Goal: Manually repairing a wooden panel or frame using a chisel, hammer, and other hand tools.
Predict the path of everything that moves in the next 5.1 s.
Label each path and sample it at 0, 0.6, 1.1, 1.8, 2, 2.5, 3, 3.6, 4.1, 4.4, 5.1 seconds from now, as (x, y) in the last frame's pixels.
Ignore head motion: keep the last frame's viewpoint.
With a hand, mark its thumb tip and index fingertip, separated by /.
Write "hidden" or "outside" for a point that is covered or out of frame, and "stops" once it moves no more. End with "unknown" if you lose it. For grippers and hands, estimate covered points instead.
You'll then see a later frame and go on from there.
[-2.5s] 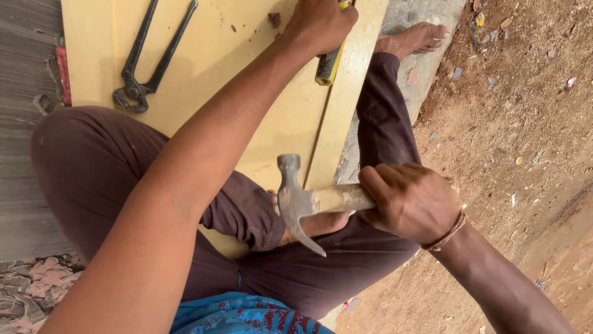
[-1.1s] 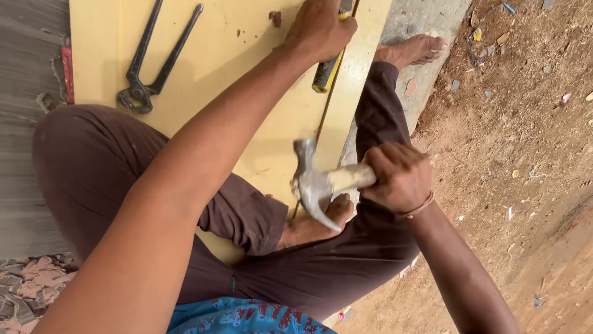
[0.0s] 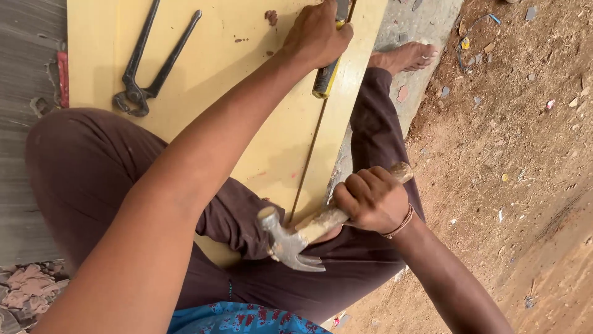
claw hammer with wooden handle: (320, 225) (343, 160) (327, 194) (368, 172) (359, 174) (358, 177) (351, 137) (330, 172) (319, 177) (316, 185) (343, 154)
chisel with yellow and black handle: (334, 54) (338, 49) (341, 33) (338, 34) (329, 47) (342, 50) (346, 46) (350, 42) (361, 30) stops
left hand: (349, 24)/(335, 9) (347, 30)/(331, 10) (350, 45)/(329, 4) (340, 50)/(329, 26) (330, 60)/(321, 18) (334, 72)/(340, 21) (352, 62)/(359, 21) (357, 67)/(367, 22) (364, 60)/(374, 12) stops
right hand: (339, 179)/(355, 178) (360, 152)/(375, 151) (345, 178)/(358, 177) (371, 168)/(390, 182) (377, 175)/(390, 181) (374, 179)/(387, 184) (351, 155)/(363, 153) (339, 180)/(346, 180) (340, 174)/(347, 170) (340, 171)/(347, 170) (356, 158)/(363, 162)

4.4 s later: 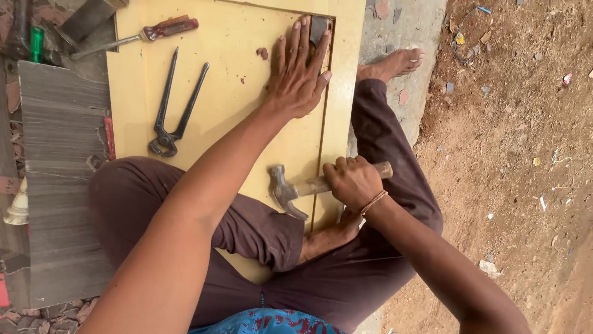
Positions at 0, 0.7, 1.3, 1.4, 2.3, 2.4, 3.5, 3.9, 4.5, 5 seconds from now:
claw hammer with wooden handle: (313, 186) (332, 152) (317, 158) (314, 157) (308, 145) (308, 146) (305, 148) (293, 176) (293, 156) (294, 147)
chisel with yellow and black handle: (316, 42) (317, 44) (307, 51) stops
screwdriver with red handle: (141, 36) (141, 36) (141, 36) (141, 36) (191, 89) (219, 105) (245, 67) (248, 50) (251, 75) (252, 65)
left hand: (328, 70)/(324, 30) (328, 71)/(320, 29) (299, 60)/(287, 26) (255, 58)/(248, 33) (215, 111)/(208, 98) (231, 117)/(223, 98) (258, 70)/(248, 53) (264, 65)/(249, 39) (268, 69)/(251, 35) (272, 67)/(252, 32)
right hand: (332, 168)/(339, 166) (344, 153)/(352, 155) (337, 161)/(341, 162) (335, 161)/(339, 160) (329, 150)/(332, 149) (328, 148)/(331, 147) (329, 151)/(330, 149) (314, 169)/(312, 164) (311, 151)/(317, 148) (304, 153)/(313, 151)

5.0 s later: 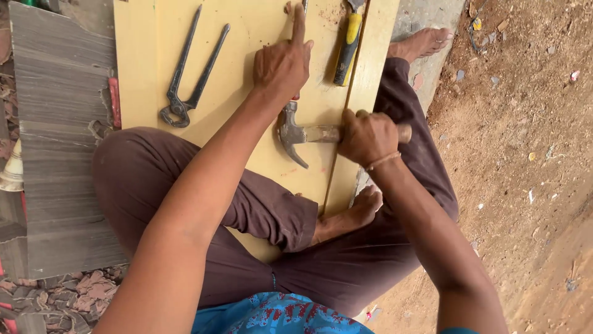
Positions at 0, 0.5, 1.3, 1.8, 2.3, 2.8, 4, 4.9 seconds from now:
claw hammer with wooden handle: (324, 135) (315, 169) (313, 153) (312, 152) (310, 153) (306, 156) (321, 165) (328, 127)
screwdriver with red handle: (301, 42) (307, 44) (310, 41) (322, 24) (292, 42) (301, 42) (301, 41) (303, 26)
left hand: (312, 46)/(299, 5) (314, 50)/(293, 4) (311, 62)/(292, 53) (325, 51)/(316, 55) (299, 51)/(282, 59) (311, 41)/(291, 57) (311, 47)/(289, 59) (309, 39)/(287, 46)
right hand: (334, 141)/(343, 140) (337, 154)/(339, 152) (332, 153)/(338, 157) (333, 153)/(338, 155) (332, 155)/(336, 154) (317, 159)/(325, 138) (329, 169)/(344, 150) (325, 150)/(342, 141)

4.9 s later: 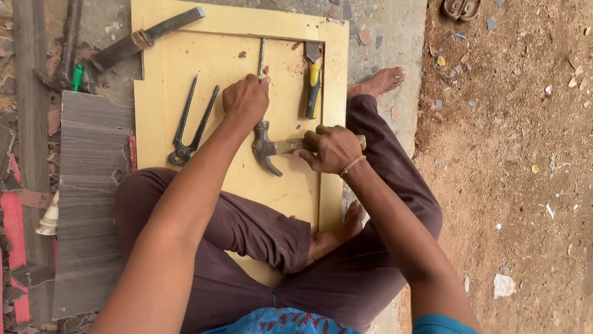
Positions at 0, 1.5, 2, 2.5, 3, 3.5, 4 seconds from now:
chisel with yellow and black handle: (314, 78) (296, 75) (287, 46) (250, 62) (246, 64) (235, 60) (237, 56)
screwdriver with red handle: (260, 76) (266, 65) (262, 63) (259, 56) (253, 49) (255, 57) (283, 42)
left hand: (268, 84)/(254, 93) (270, 73)/(272, 85) (262, 67)/(269, 83) (258, 63)/(266, 73) (270, 57)/(268, 67) (272, 55)/(268, 67) (291, 54)/(295, 55)
right hand: (293, 165)/(308, 156) (289, 100)/(301, 100) (287, 59)/(295, 45) (262, 104)/(265, 85) (258, 87)/(260, 80) (227, 67)/(243, 54) (224, 62)/(244, 52)

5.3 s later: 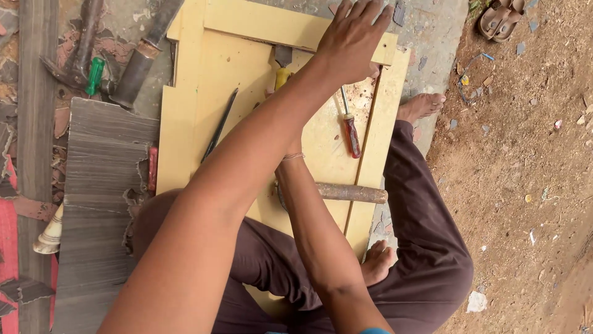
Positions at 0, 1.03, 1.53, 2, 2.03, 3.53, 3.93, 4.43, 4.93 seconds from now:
claw hammer with wooden handle: (326, 191) (326, 191) (326, 191) (326, 191) (326, 191) (339, 211) (339, 222) (337, 233) (345, 229)
chisel with yellow and black handle: (283, 78) (279, 74) (294, 86) (313, 174) (311, 172) (318, 172) stops
yellow wooden strip with pink underside: (296, 30) (313, 31) (274, 27) (187, 19) (176, 18) (286, 32) outside (314, 1) (345, 11)
left hand: (376, 65)/(385, 12) (376, 59)/(387, 46) unknown
right hand: (275, 96)/(276, 94) (265, 103)/(286, 82) (286, 107)/(300, 82) (310, 196)/(322, 162) (309, 198)/(321, 163) (352, 230)/(358, 211) (353, 243)/(360, 223) (345, 261)/(351, 245) (348, 255)/(356, 241)

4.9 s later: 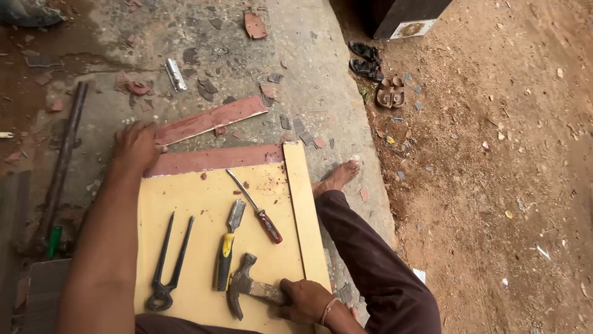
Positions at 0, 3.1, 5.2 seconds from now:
claw hammer with wooden handle: (266, 291) (203, 139) (266, 105)
yellow wooden strip with pink underside: (206, 122) (206, 137) (209, 132)
left hand: (155, 151)/(147, 127) (180, 157)/(171, 162) (181, 156)/(172, 158)
right hand: (273, 316)/(284, 298) (196, 162)/(212, 153) (252, 128)/(261, 138)

